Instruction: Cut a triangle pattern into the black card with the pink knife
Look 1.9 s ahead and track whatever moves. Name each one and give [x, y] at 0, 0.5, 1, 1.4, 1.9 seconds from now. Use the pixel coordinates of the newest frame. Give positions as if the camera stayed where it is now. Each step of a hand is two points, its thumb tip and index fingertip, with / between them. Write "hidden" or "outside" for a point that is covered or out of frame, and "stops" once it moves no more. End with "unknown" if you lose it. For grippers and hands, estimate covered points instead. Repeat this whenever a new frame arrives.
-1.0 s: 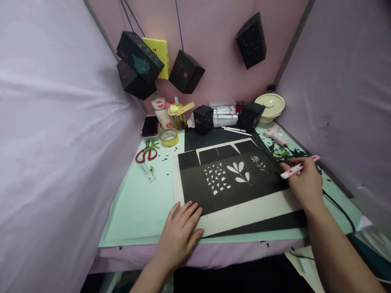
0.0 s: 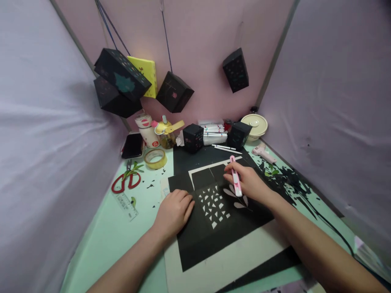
pink craft knife: [236, 177] [207, 165] [199, 164] stops
thin white pen: [229, 151] [229, 151] [229, 151] [228, 149] [258, 145]
left hand: [193, 202]/[193, 200] [193, 207]/[196, 200] [194, 208]/[197, 203] [195, 211]/[200, 205] [193, 207]/[195, 206]
right hand: [225, 176]/[225, 175] [211, 166]/[207, 162] [231, 163]/[228, 161] [234, 152]/[235, 150] [243, 151]/[245, 151]

